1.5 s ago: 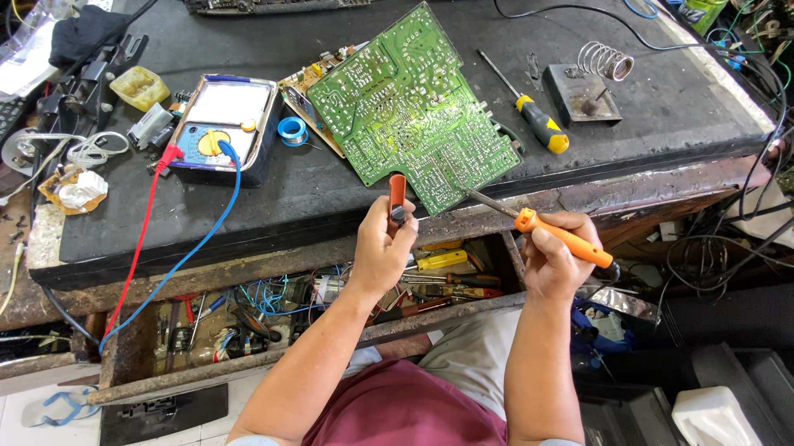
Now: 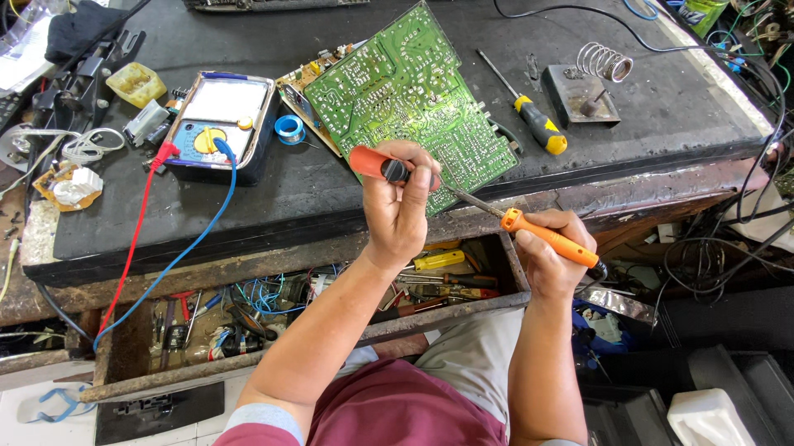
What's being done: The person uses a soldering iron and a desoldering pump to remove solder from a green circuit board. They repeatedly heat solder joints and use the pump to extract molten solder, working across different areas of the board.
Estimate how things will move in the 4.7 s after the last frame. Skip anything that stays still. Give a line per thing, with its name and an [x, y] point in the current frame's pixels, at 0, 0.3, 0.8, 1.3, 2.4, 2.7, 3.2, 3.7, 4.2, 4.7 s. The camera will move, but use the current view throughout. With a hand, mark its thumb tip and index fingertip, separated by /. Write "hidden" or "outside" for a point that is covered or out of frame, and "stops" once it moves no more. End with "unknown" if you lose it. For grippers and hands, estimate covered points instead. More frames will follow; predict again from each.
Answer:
orange soldering iron: [524, 227] [524, 228] [538, 228] [515, 242] [485, 252] [481, 251] [482, 250] [511, 255] [482, 251] [479, 252]
red desoldering pump: [393, 171] [400, 172] [438, 198] [389, 200] [407, 220] stops
left hand: [427, 168]/[428, 167] [431, 169]/[434, 167] [465, 193]/[474, 187] [391, 207]/[406, 229] [424, 227]/[421, 198] stops
right hand: [525, 233]/[537, 219] [521, 233]/[534, 220] [538, 234]/[552, 220] [509, 247]/[526, 240] [481, 256]/[478, 254] [478, 260]/[470, 257] [479, 258]/[469, 255] [498, 259]/[505, 256] [476, 258]/[471, 254] [473, 260]/[470, 258]

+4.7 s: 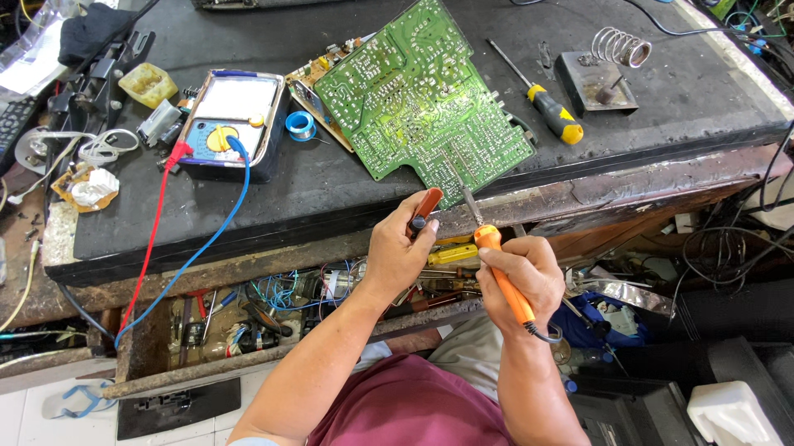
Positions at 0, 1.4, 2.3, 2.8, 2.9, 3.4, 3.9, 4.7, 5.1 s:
orange soldering iron: [493, 248] [493, 247] [501, 244] [499, 241] [495, 242] [510, 241] [497, 239] stops
right hand: [486, 256]/[483, 254] [487, 256]/[481, 253] [490, 250]/[493, 247] [489, 246]/[492, 244] [485, 248]/[487, 245] [499, 249]/[505, 244] [488, 243]/[487, 241] stops

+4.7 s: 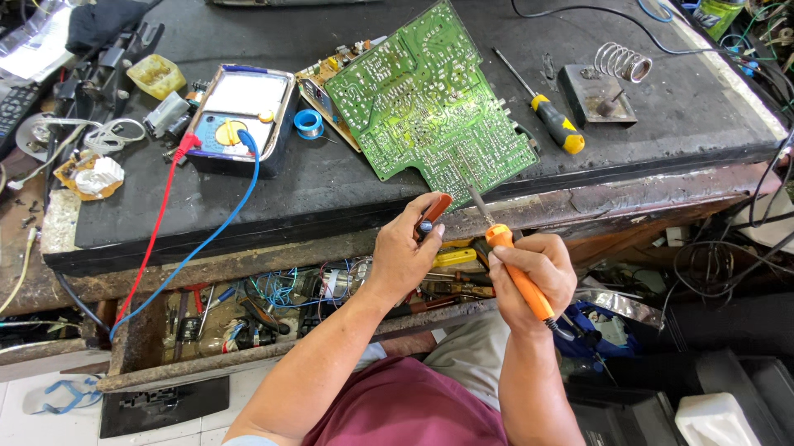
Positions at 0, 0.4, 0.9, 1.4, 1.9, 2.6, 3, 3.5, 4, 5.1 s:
orange soldering iron: [504, 247] [499, 245] [507, 247] [520, 243] [506, 246] [530, 248] [510, 249] [505, 248] [512, 250] [520, 247]
right hand: [492, 251]/[497, 249] [490, 252]/[491, 249] [493, 251]/[501, 248] [511, 244]/[512, 246] [493, 250]/[500, 247] [518, 248]/[527, 246] [497, 255]/[506, 249] [495, 250]/[497, 249] [498, 253]/[508, 250] [505, 250]/[518, 246]

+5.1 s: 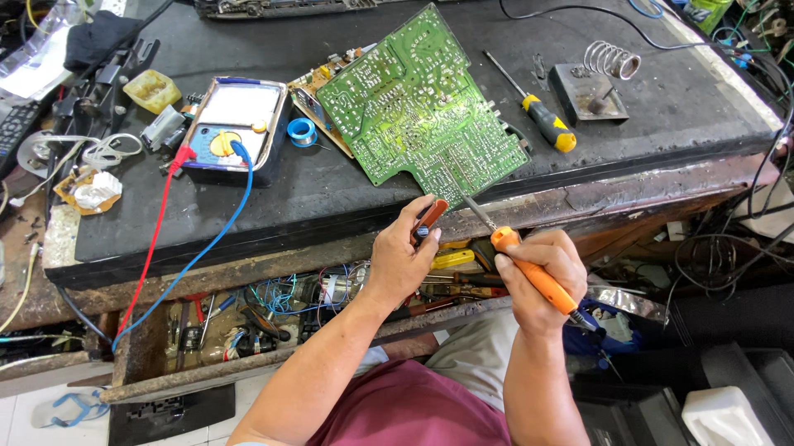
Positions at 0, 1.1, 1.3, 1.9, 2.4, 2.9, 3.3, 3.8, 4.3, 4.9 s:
orange soldering iron: [512, 248] [513, 246] [511, 244] [527, 244] [540, 234] [544, 235] [546, 231] [547, 228] [536, 240] [518, 243]
right hand: [497, 252]/[511, 247] [499, 251]/[511, 246] [497, 249]/[510, 242] [514, 247]/[532, 245] [533, 237]/[548, 232] [537, 241]/[555, 234] [539, 238]/[556, 230] [542, 234]/[557, 225] [526, 244]/[544, 239] [503, 247]/[513, 244]

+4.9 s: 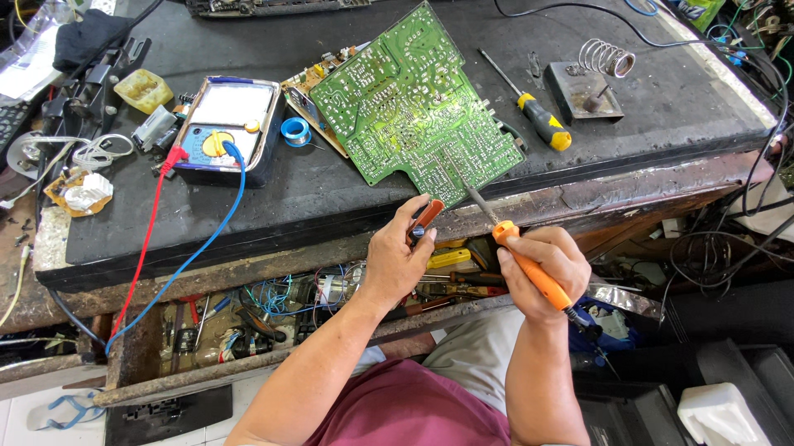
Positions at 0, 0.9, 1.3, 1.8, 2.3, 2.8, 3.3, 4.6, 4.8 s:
orange soldering iron: [512, 242] [561, 193] [553, 188] [553, 186] [584, 196] [549, 182] [537, 174] [529, 190] [544, 177]
red desoldering pump: [421, 228] [415, 219] [403, 175] [423, 156] [392, 171] [350, 212] [367, 213] [354, 53] [347, 50]
green circuit board: [413, 111] [413, 111] [413, 111] [413, 111] [413, 111] [413, 111] [413, 111] [417, 115] [430, 104]
left hand: [432, 236]/[427, 199] [431, 226]/[438, 206] [435, 173]/[436, 165] [452, 153]/[451, 149] [431, 181]/[433, 187] [360, 221]/[377, 225] [385, 221]/[381, 209] [364, 64]/[358, 55] [362, 68]/[361, 50]
right hand: [497, 245]/[507, 243] [561, 202]/[573, 193] [553, 197]/[560, 186] [553, 196]/[560, 184] [589, 203]/[593, 189] [551, 183]/[558, 175] [539, 173]/[546, 165] [466, 209]/[511, 177] [482, 191]/[532, 166]

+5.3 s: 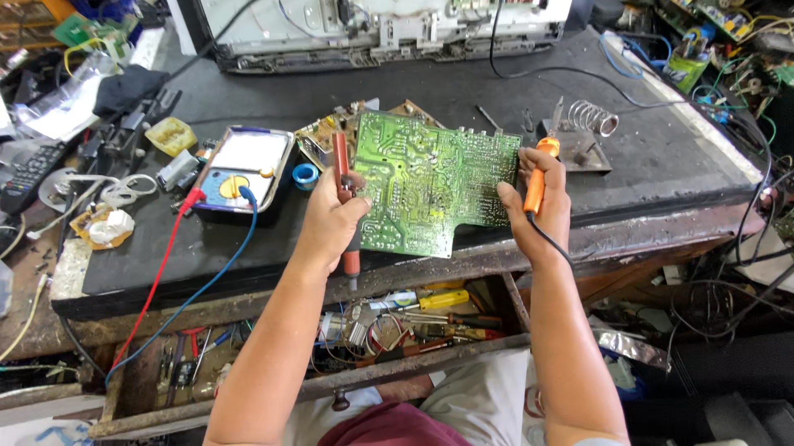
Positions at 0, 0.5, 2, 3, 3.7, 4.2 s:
orange soldering iron: [543, 161] [536, 184] [505, 191] [498, 197] stops
red desoldering pump: [346, 198] [348, 207] [304, 184] [283, 185] [294, 203] [296, 204]
green circuit board: [428, 182] [425, 184] [406, 156] [406, 163] stops
left hand: [368, 206]/[363, 185] [372, 215]/[365, 192] [325, 200]/[314, 190] [306, 187]/[294, 163] [312, 204]/[305, 185] [313, 205]/[306, 186]
right hand: [504, 184]/[533, 150] [499, 206]/[525, 176] [500, 211]/[511, 182] [506, 203]/[509, 190] [497, 210]/[502, 201] [504, 207]/[508, 197]

